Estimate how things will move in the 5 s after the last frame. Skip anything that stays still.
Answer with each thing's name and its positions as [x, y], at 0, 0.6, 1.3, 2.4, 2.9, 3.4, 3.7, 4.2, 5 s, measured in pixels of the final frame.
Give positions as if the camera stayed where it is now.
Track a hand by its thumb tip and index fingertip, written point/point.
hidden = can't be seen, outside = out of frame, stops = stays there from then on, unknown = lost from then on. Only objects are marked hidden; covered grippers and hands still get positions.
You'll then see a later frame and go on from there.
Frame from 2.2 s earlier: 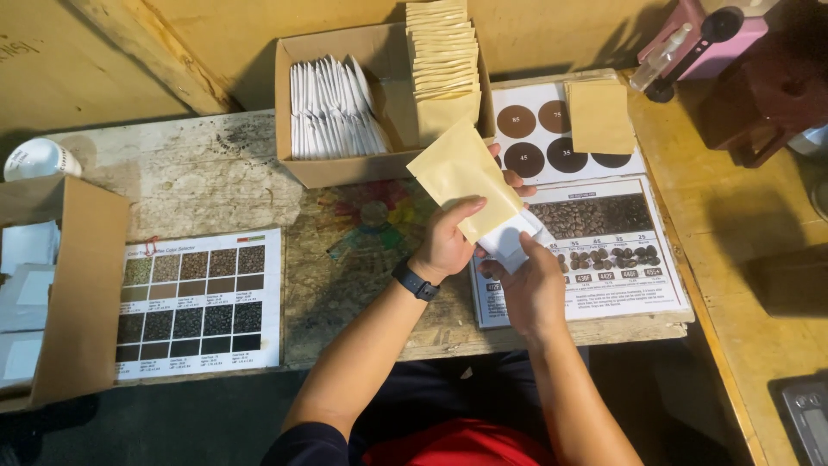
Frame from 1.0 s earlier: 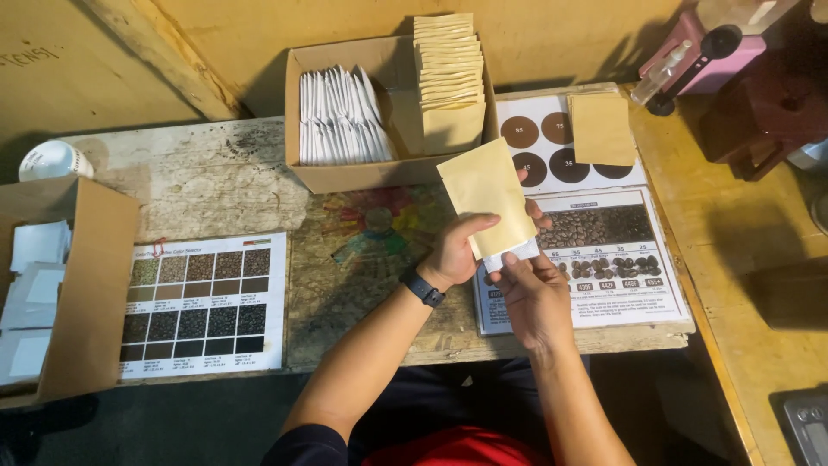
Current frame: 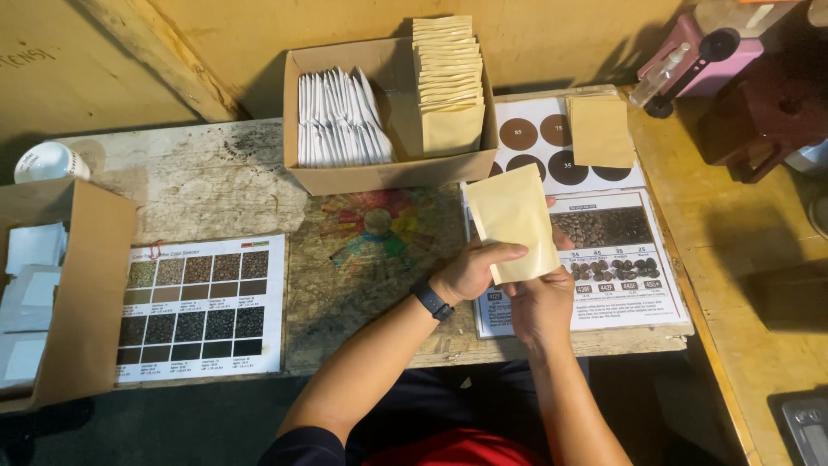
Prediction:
tan paper pouch: [512, 224] [529, 218] [544, 211] [473, 104] [462, 129] [451, 125] [460, 133] stops
left hand: [539, 240]/[548, 240] [522, 242]/[540, 221] [516, 246]/[522, 231] [494, 206]/[499, 187] [500, 215]/[498, 216] [505, 217]/[505, 205] [504, 225]/[504, 225] [479, 211]/[481, 212] [451, 174]/[449, 168]
right hand: [508, 262]/[514, 261] [542, 254]/[540, 256] [561, 237]/[572, 215] [483, 85]/[487, 82] [482, 118]/[466, 111] [441, 115]/[433, 98] [370, 128]/[366, 122] [386, 109]/[392, 112] [506, 154]/[507, 167]

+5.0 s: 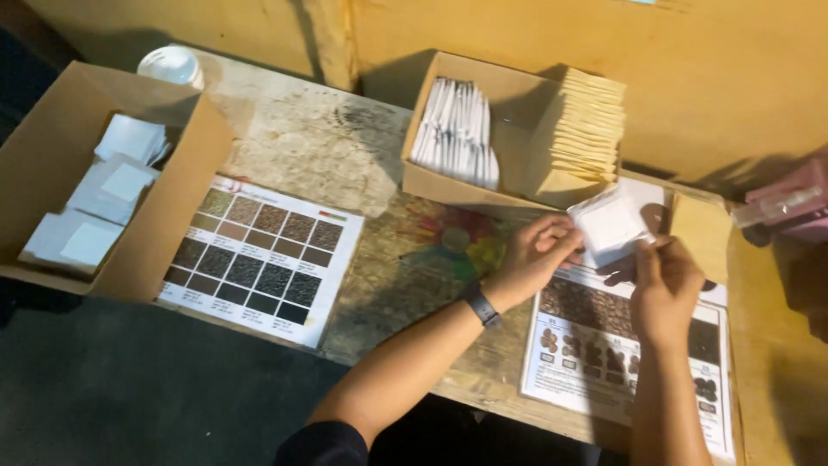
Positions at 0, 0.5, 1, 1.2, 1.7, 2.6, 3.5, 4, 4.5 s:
white drip coffee sachet: [611, 225] [631, 287] [623, 293] [613, 289] [636, 276] [629, 275] [612, 286] [630, 284] [615, 284]
left hand: [579, 237]/[575, 229] [622, 279]/[618, 265] [615, 275]/[613, 265] [609, 266]/[609, 261] [617, 274]/[615, 266] [607, 276]/[608, 270] [611, 271]/[609, 267] [612, 278]/[609, 273] [608, 265]/[603, 265]
right hand: [642, 241]/[637, 253] [629, 285]/[628, 279] [625, 284]/[625, 276] [606, 293]/[604, 283] [625, 276]/[624, 266] [644, 272]/[648, 266] [615, 280]/[618, 279] [636, 271]/[634, 271] [623, 286]/[625, 283]

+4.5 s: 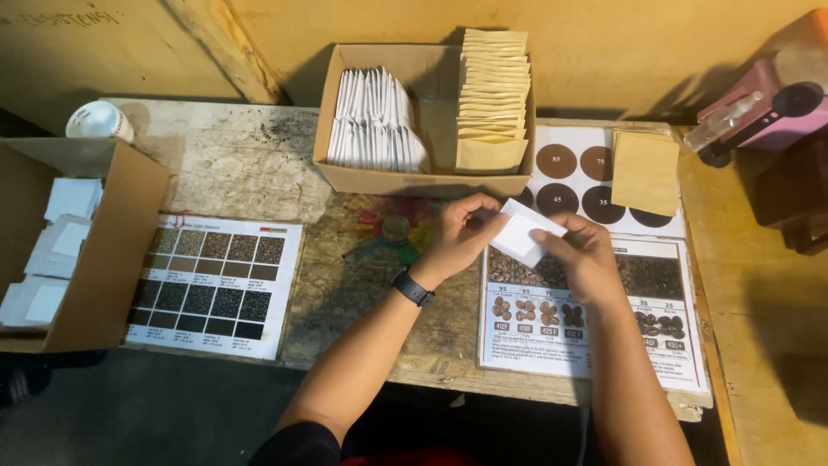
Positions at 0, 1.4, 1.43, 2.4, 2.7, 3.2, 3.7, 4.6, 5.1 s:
white drip coffee sachet: [524, 233] [531, 230] [535, 229] [513, 247] [536, 237] [529, 253] stops
tan paper pouch: [644, 173] [644, 173] [644, 173] [644, 173] [644, 173] [644, 173] [642, 179] [668, 165] [528, 278]
left hand: [507, 217]/[505, 217] [508, 223]/[509, 220] [508, 223]/[509, 219] [519, 227]/[513, 226] [512, 228]/[509, 223] [524, 241]/[522, 237] [504, 218]/[502, 209] [515, 232]/[517, 218] [533, 285]/[555, 224]
right hand: [530, 233]/[532, 230] [532, 226]/[535, 230] [537, 224]/[539, 228] [508, 239]/[510, 236] [541, 220]/[538, 217] [532, 237]/[537, 224] [637, 218]/[651, 204] [655, 204]/[671, 199] [522, 275]/[532, 276]

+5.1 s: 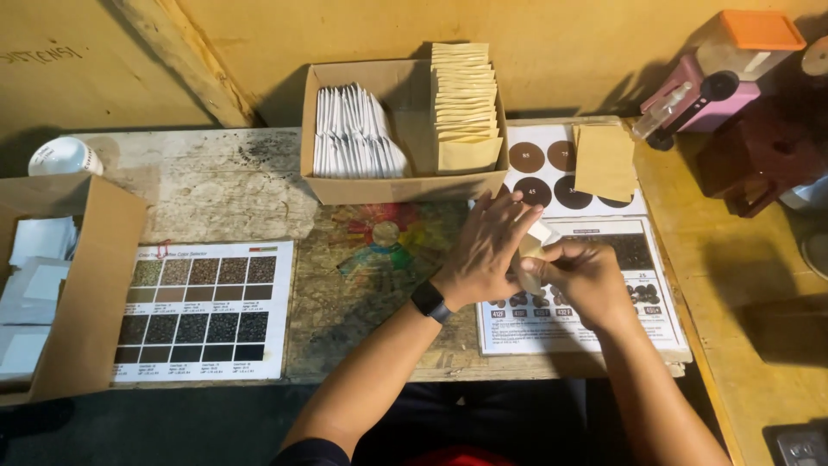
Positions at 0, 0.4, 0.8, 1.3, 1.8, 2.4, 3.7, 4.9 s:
white drip coffee sachet: [541, 233] [541, 233] [541, 233] [541, 233] [541, 233] [541, 233] [568, 233] [562, 262]
tan paper pouch: [527, 259] [523, 262] [521, 258] [530, 271] [534, 267] [526, 261] [502, 226] [507, 247]
left hand: [527, 270]/[543, 208] [513, 282]/[538, 215] [525, 295]/[532, 211] [502, 288]/[550, 233] [508, 291]/[548, 230] [494, 271]/[540, 223] [493, 253]/[505, 194] [487, 274]/[515, 204]
right hand: [518, 259]/[526, 259] [521, 261]/[539, 261] [536, 263]/[537, 250] [552, 280]/[537, 293] [549, 282]/[530, 280] [553, 286]/[533, 278] [561, 225]/[574, 206] [535, 241]/[537, 233]

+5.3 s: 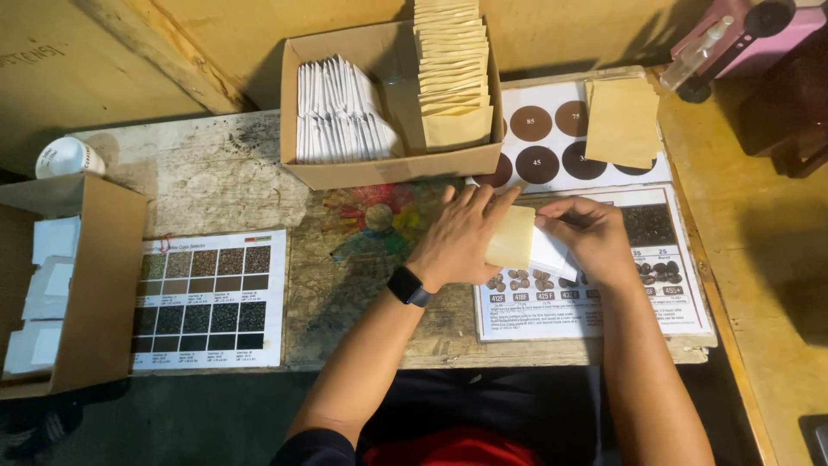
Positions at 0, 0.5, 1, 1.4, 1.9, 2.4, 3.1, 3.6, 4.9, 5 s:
white drip coffee sachet: [552, 251] [550, 254] [544, 250] [544, 242] [567, 216] [575, 213] [501, 264] [500, 265] [510, 225] [524, 218]
tan paper pouch: [501, 234] [490, 244] [487, 242] [483, 240] [515, 199] [519, 177] [447, 207] [447, 208] [459, 191] [483, 179]
left hand: [494, 265]/[519, 188] [506, 279]/[531, 213] [507, 276]/[542, 194] [508, 270]/[535, 179] [541, 240]/[519, 158] [522, 216]/[463, 150] [465, 210]/[473, 168] [461, 210]/[471, 166] [463, 194]/[441, 165] [476, 192]/[443, 162]
right hand: [533, 222]/[537, 210] [530, 232]/[538, 209] [529, 237]/[538, 203] [534, 230]/[533, 193] [547, 217]/[552, 198] [553, 203]/[568, 190] [501, 291]/[496, 260] [493, 260]/[491, 250] [527, 235]/[528, 231] [531, 222]/[526, 213]

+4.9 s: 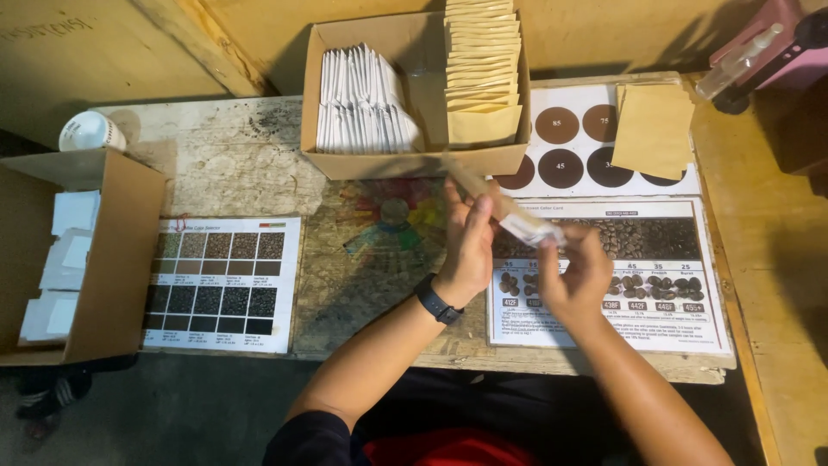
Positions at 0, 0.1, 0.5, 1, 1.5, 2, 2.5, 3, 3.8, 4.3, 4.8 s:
white drip coffee sachet: [530, 229] [546, 222] [537, 220] [535, 223] [543, 223] [561, 230] [520, 254] [524, 255] [525, 261] [519, 257] [552, 256]
tan paper pouch: [481, 190] [507, 180] [476, 167] [478, 169] [485, 169] [510, 165] [458, 202] [467, 202] [475, 202] [471, 200] [490, 200]
left hand: [486, 194]/[465, 163] [500, 192]/[467, 160] [475, 173]/[468, 158] [470, 167]/[469, 157] [488, 175]/[480, 164] [531, 212]/[478, 166] [494, 200]/[487, 172] [492, 199]/[496, 178] [500, 199]/[504, 187] [499, 198]/[507, 185] [512, 215]/[511, 187]
right hand: [548, 240]/[550, 236] [553, 227]/[549, 218] [543, 225]/[531, 222] [532, 232]/[524, 237] [541, 226]/[536, 233] [547, 225]/[547, 223] [512, 261]/[518, 245] [522, 247]/[520, 245] [524, 246]/[521, 239] [517, 248]/[519, 243] [532, 239]/[530, 234]

